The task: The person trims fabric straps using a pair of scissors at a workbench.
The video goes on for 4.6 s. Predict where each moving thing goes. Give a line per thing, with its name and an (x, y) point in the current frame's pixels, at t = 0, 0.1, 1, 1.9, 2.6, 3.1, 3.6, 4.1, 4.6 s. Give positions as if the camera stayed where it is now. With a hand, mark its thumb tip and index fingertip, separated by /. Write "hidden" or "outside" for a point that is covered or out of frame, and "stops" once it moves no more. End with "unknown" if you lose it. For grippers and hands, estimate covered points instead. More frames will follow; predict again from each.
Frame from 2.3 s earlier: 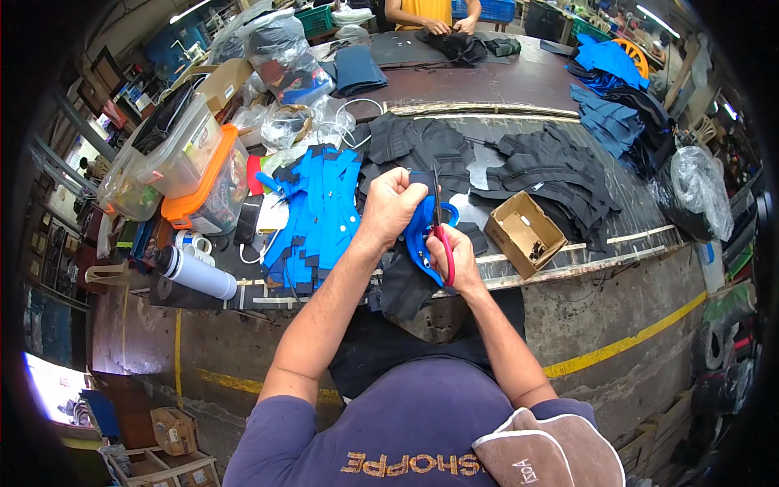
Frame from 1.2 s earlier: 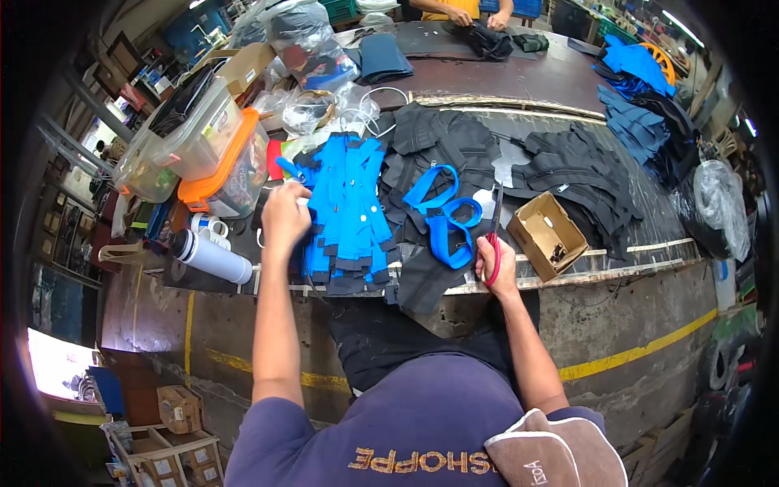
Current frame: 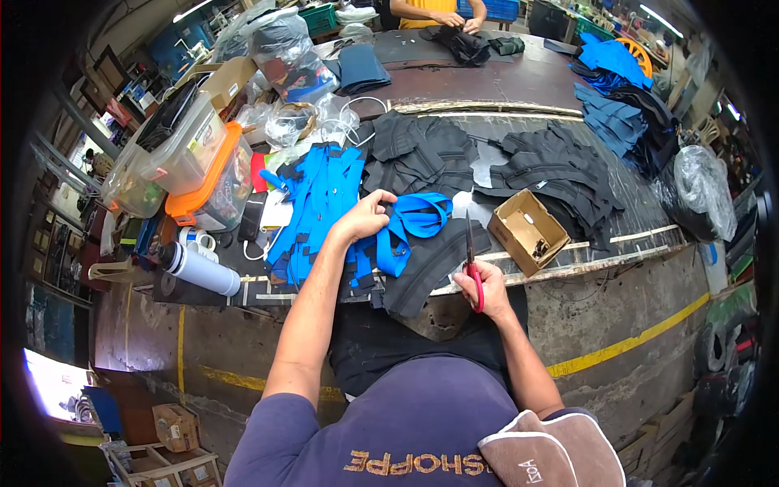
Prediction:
red-handled scissors: (471, 262) (467, 259) (473, 222) (442, 249) (444, 246) (446, 241) (451, 221) stops
blue strap with black ends: (392, 243) (398, 243) (389, 197) (414, 240) (417, 236) (418, 238) (408, 239) (415, 276) (417, 239)
left hand: (383, 222)/(394, 203) (391, 220)/(400, 202) (392, 176)/(414, 158) (422, 219)/(447, 194) (424, 218)/(449, 192) (423, 220)/(445, 175) (412, 225)/(431, 186) (417, 302)/(418, 249) (409, 257)/(406, 253)
right hand: (454, 276)/(467, 284) (450, 275)/(464, 282) (454, 235)/(462, 240) (432, 263)/(437, 270) (431, 257)/(442, 269) (431, 260)/(442, 263) (434, 232)/(439, 242) (429, 243)/(438, 241) (431, 239)/(439, 234)

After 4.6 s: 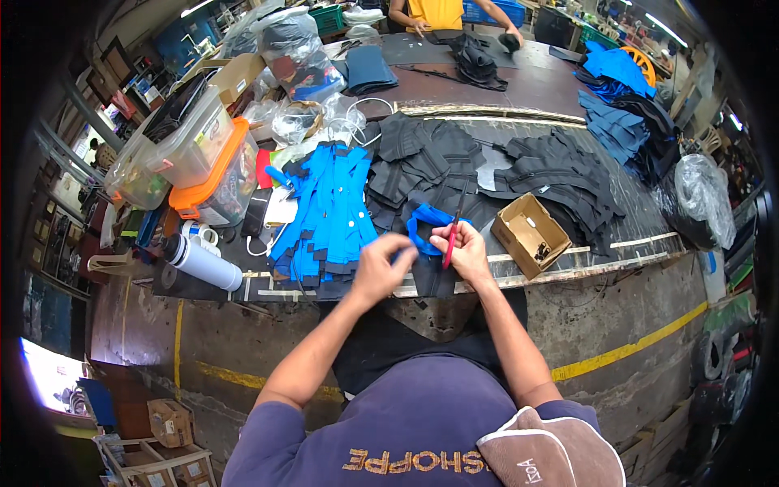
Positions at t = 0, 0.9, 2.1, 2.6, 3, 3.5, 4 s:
red-handled scissors: (454, 226) (426, 268) (432, 266) (436, 266) (456, 246) (470, 199) (447, 235)
blue strap with black ends: (420, 239) (377, 251) hidden hidden hidden hidden hidden
blue strap with black ends: hidden (430, 238) (420, 242) (422, 248) (423, 240) (424, 227) (414, 207)
left hand: (412, 256)/(409, 252) (360, 226)/(379, 224) (406, 239)/(435, 227) (412, 244)/(439, 230) (416, 241)/(452, 198) (417, 195)/(420, 202) (405, 163)/(401, 176)
right hand: (433, 239)/(442, 234) (418, 285)/(427, 294) (424, 286)/(434, 292) (425, 287)/(442, 294) (426, 268)/(442, 264) (434, 219)/(447, 217) (430, 254)/(439, 257)

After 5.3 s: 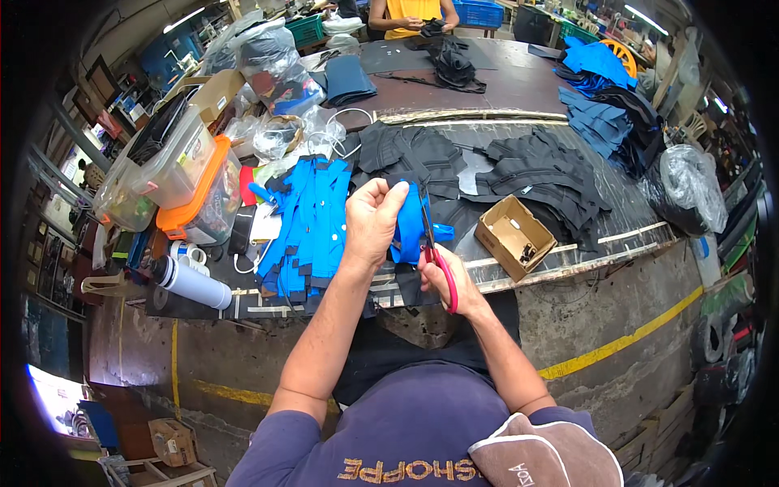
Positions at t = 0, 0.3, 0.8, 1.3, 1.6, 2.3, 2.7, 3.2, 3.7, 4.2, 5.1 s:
red-handled scissors: (432, 247) (437, 244) (440, 246) (440, 246) (448, 240) (460, 195) (422, 223) (430, 214) (464, 196) (484, 234) (438, 265)
blue strap with black ends: (409, 226) (418, 235) (421, 238) (423, 243) (419, 241) (412, 259) (421, 319) (423, 292) (321, 242) (307, 233) hidden
blue strap with black ends: (443, 233) (443, 233) (443, 233) (443, 233) (443, 233) (443, 233) (443, 233) (443, 233) (443, 233) (443, 233) (411, 232)
left hand: (404, 184)/(400, 197) (418, 194)/(411, 209) (420, 197)/(416, 209) (424, 203)/(419, 216) (407, 199)/(416, 208) (405, 185)/(406, 175) (416, 281)/(404, 275) (429, 305)/(425, 296) (300, 218)/(304, 215) (404, 229)/(385, 232) (410, 212)/(427, 198)
right hand: (421, 264)/(423, 269) (422, 261)/(423, 264) (426, 261)/(426, 269) (424, 262)/(430, 270) (420, 256)/(435, 264) (416, 214)/(425, 212) (405, 214)/(409, 221) (407, 214)/(409, 222) (442, 200)/(444, 211) (461, 247)/(468, 258) (431, 279)/(437, 290)

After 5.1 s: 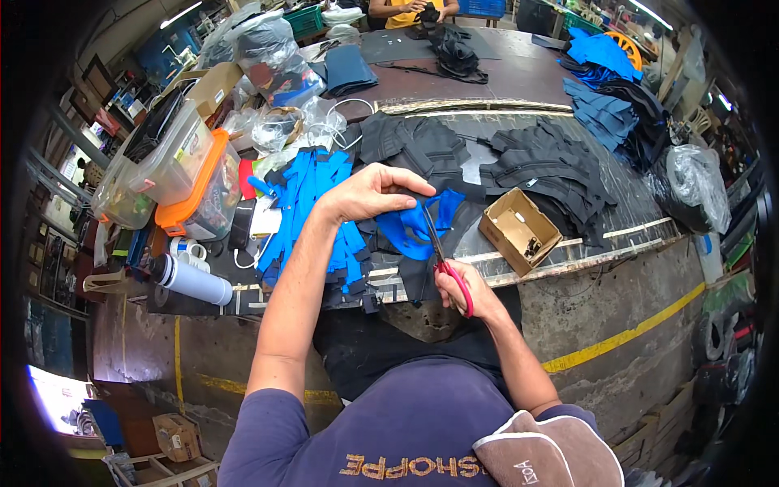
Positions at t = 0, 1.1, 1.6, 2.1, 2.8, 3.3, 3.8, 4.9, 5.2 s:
red-handled scissors: (442, 259) (445, 261) (443, 260) (443, 260) (458, 218) (466, 205) (473, 221) (442, 284) (442, 283)
blue strap with black ends: (414, 229) (420, 248) (421, 251) (425, 249) (413, 253) (411, 262) (415, 265) (423, 274) (427, 274)
left hand: (413, 206)/(431, 192) (425, 231)/(444, 191) (428, 229)/(445, 192) (428, 236)/(445, 193) (417, 232)/(436, 182) (401, 238)/(420, 181) (400, 243)/(425, 215) (418, 259)/(446, 220) (420, 263)/(448, 221)
right hand: (435, 274)/(441, 286) (431, 277)/(440, 281) (430, 274)/(438, 282) (428, 273)/(439, 282) (426, 233)/(442, 225) (431, 234)/(447, 224) (448, 244)/(460, 247) (431, 300)/(443, 310) (432, 301)/(444, 310)

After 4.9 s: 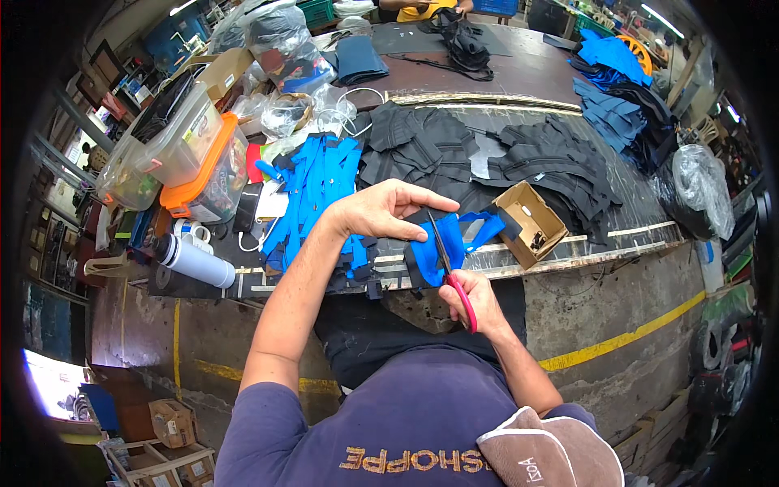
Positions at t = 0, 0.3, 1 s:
red-handled scissors: (448, 272) (448, 270) (472, 212)
left hand: (427, 243)/(455, 206) (428, 248)/(458, 208) (425, 208)/(443, 162)
right hand: (437, 287)/(448, 298) (437, 288)/(449, 298) (430, 241)/(449, 233)

